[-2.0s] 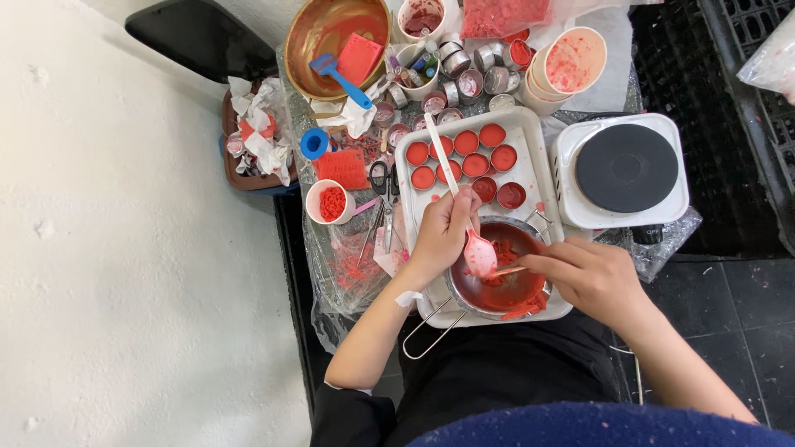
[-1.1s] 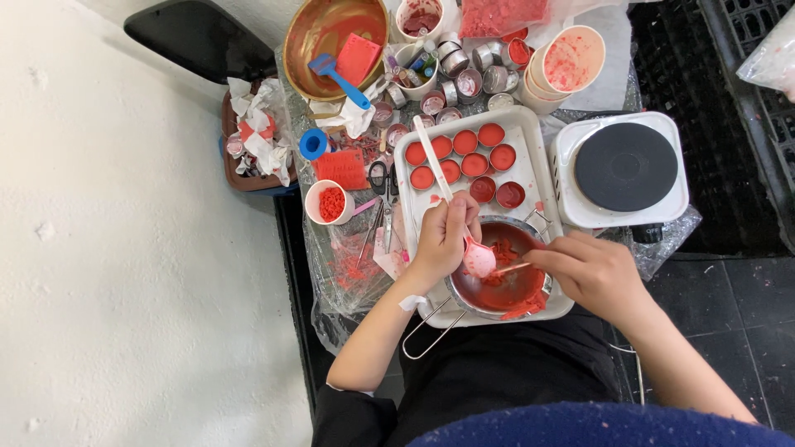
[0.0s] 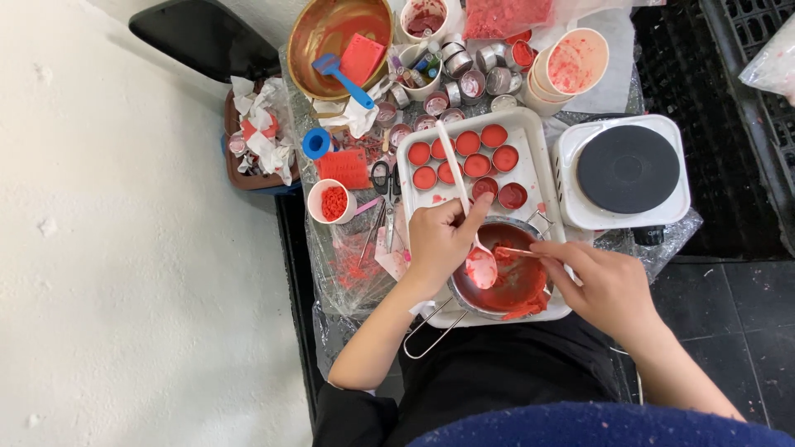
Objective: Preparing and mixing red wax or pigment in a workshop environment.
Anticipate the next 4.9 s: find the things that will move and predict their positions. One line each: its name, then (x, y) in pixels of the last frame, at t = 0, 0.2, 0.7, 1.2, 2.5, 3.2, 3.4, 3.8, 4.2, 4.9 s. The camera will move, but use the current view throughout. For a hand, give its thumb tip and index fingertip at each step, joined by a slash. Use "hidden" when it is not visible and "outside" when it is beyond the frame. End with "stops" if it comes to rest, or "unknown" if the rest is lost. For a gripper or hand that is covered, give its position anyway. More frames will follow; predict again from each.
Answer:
long white plastic spoon: (466, 205) (469, 199) (450, 213) (447, 219) (460, 220) (454, 215) (453, 215) (452, 218) (457, 213) (450, 242)
wooden stirring stick: (523, 252) (512, 259) (523, 253) (512, 260) (518, 250) (520, 257) (512, 269) (510, 269) (527, 265) (517, 246)
left hand: (489, 201)/(474, 227) (487, 196)/(474, 223) (474, 207)/(479, 234) (475, 216)/(478, 240) (494, 218)/(485, 233) (482, 211)/(481, 228) (481, 209)/(482, 230) (480, 211)/(476, 230) (482, 208)/(475, 230) (482, 233)/(486, 238)
right hand: (544, 263)/(538, 245) (534, 275)/(528, 259) (543, 266)/(533, 250) (534, 271)/(521, 256) (546, 265)/(527, 246) (561, 273)/(528, 255) (550, 282)/(518, 261) (554, 273)/(522, 258) (529, 279)/(531, 265) (505, 257)/(505, 247)

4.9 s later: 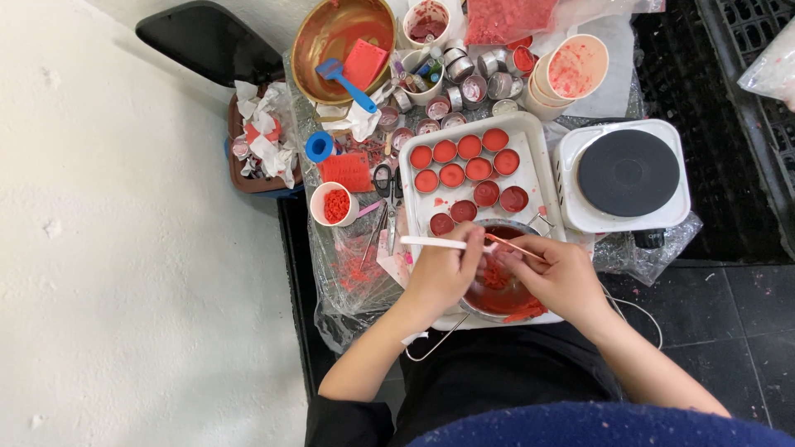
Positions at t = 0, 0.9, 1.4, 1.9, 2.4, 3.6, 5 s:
long white plastic spoon: (450, 243) (451, 254) (449, 252) (440, 252) (437, 293) (332, 255) (388, 226)
wooden stirring stick: (515, 247) (508, 270) (504, 271) (532, 271) (519, 276) (521, 252) (537, 243)
steel melting pot with wire handle: (503, 269) (503, 269) (503, 269) (503, 269) (503, 269) (503, 269) (467, 243)
left hand: (481, 234)/(485, 239) (472, 239)/(481, 252) (472, 240)/(483, 249) (461, 240)/(471, 252) (485, 283)/(473, 276) (354, 253)/(356, 260) (455, 310)/(456, 301)
right hand: (504, 258)/(504, 248) (505, 273)/(509, 251) (506, 271)/(508, 253) (521, 272)/(527, 260) (509, 281)/(508, 259) (526, 264)/(528, 251) (558, 260)/(554, 241)

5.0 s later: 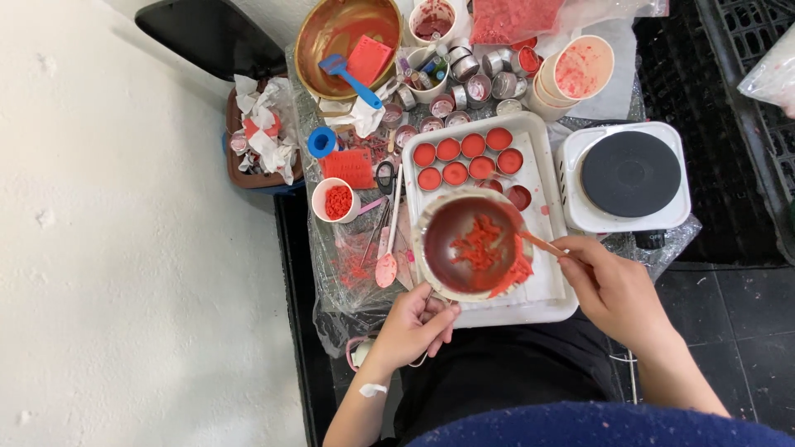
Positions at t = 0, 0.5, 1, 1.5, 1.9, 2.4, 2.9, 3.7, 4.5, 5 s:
wooden stirring stick: (542, 245) (525, 236) (525, 228) (524, 225) (524, 228) (529, 223) (545, 215) (521, 224) (535, 225) (521, 239)
steel melting pot with wire handle: (471, 243) (459, 232) (468, 233) (472, 231) (466, 228) (464, 227) (471, 229) (486, 237) (491, 240) (495, 236)
left hand: (458, 311)/(459, 302) (455, 295)/(458, 288) (468, 294)/(459, 303) (473, 291)/(463, 296) (471, 289)/(466, 284) (466, 289)/(463, 288) (469, 292)/(466, 293) (478, 299)/(476, 293) (480, 301)/(478, 290) (487, 294)/(474, 288)
right hand: (562, 262)/(559, 243) (529, 251)/(524, 239) (517, 249)/(546, 256) (520, 242)/(544, 245) (517, 244)/(535, 232) (529, 238)/(528, 236) (531, 244)/(544, 209) (530, 235)/(511, 219) (532, 247)/(540, 229) (525, 258)/(537, 245)

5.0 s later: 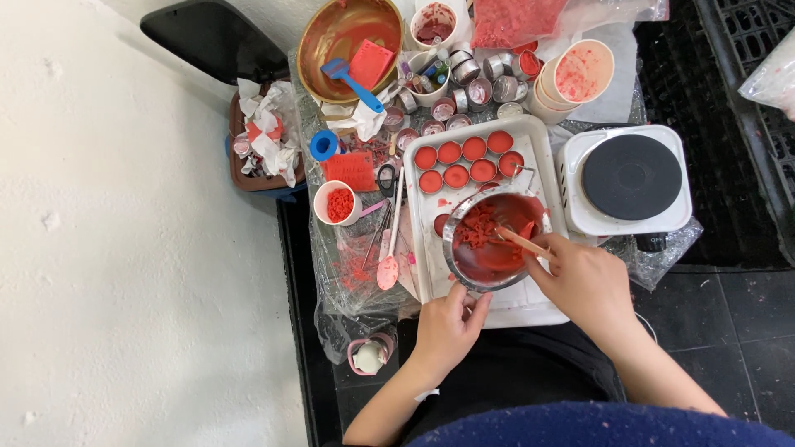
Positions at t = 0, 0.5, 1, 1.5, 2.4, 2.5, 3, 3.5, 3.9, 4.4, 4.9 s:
wooden stirring stick: (523, 242) (509, 233) (521, 230) (517, 236) (507, 235) (506, 234) (505, 236) (527, 257) (521, 262) (527, 234) (524, 239)
steel melting pot with wire handle: (497, 240) (505, 240) (504, 244) (503, 244) (513, 246) (513, 246) (526, 255) (504, 239) (507, 237) (486, 228) (494, 230)
left hand: (489, 297)/(477, 291) (494, 299)/(479, 298) (492, 302)/(481, 295) (491, 303)/(480, 296) (499, 306)/(484, 299) (499, 306)/(484, 300) (507, 311)/(492, 305) (489, 298)/(472, 298) (492, 296)/(473, 301) (481, 287)/(467, 286) (489, 285)/(478, 286)
right hand: (528, 261)/(539, 248) (509, 251)/(517, 235) (536, 240)/(541, 229) (533, 246)/(531, 228) (540, 240)/(540, 229) (543, 238)/(536, 226) (522, 243)/(516, 230) (540, 285)/(530, 256) (531, 275)/(533, 260) (553, 249)/(548, 240) (548, 262)/(539, 239)

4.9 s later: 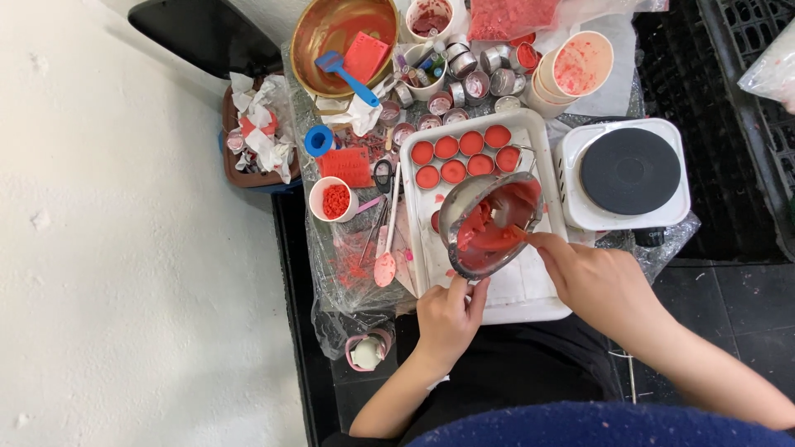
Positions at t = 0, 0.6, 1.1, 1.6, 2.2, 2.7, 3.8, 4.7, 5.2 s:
wooden stirring stick: (522, 235) (518, 247) (520, 245) (534, 232) (508, 243) (513, 236) (494, 269) (499, 238) (540, 205)
steel melting pot with wire handle: (491, 226) (498, 228) (492, 227) (487, 227) (498, 232) (498, 233) (500, 236) (513, 246) (505, 239)
left hand: (486, 281)/(475, 283) (492, 284)/(480, 283) (486, 283)/(473, 273) (477, 283)/(465, 272) (484, 292)/(464, 295) (483, 294)/(466, 293) (484, 295)/(464, 295) (493, 302)/(474, 302) (488, 299)/(470, 299)
right hand: (546, 257)/(536, 234) (538, 259)/(527, 246) (537, 248)/(521, 238) (550, 247)/(556, 233) (524, 253)/(535, 242) (528, 243)/(536, 231) (517, 270)/(507, 260) (518, 238)/(501, 225) (541, 222)/(530, 204)

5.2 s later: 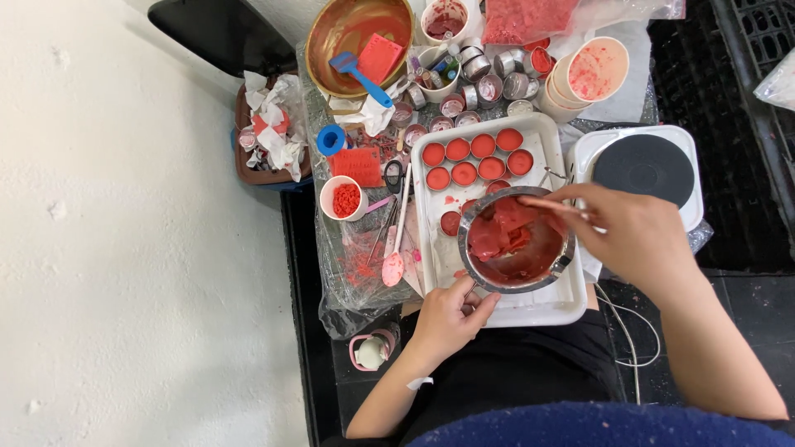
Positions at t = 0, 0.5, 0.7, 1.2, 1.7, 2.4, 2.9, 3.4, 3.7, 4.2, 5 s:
wooden stirring stick: (554, 206) (574, 217) (550, 227) (523, 254) (514, 277) (500, 234) (526, 245) (547, 241) (549, 247) (545, 250) (541, 266)
steel melting pot with wire handle: (515, 240) (504, 234) (500, 238) (496, 253) (469, 272) (479, 229) (499, 269) stops
left hand: (497, 299)/(478, 299) (490, 296)/(485, 278) (486, 299)/(480, 294) (480, 309)/(471, 310) (447, 330)/(438, 326) (454, 289)/(436, 289) (463, 318)/(448, 310) (469, 312)/(448, 295) (463, 311)/(447, 298) (465, 308)/(444, 305) (463, 311)/(437, 309)
right hand: (555, 224)/(544, 204) (573, 218)/(580, 208) (545, 241)/(547, 225) (524, 262)/(526, 249) (517, 283)/(512, 273) (509, 236)/(524, 228) (537, 252)/(534, 243) (559, 252)/(557, 238) (567, 254)/(558, 245) (570, 259)/(565, 253) (567, 278)/(562, 276)

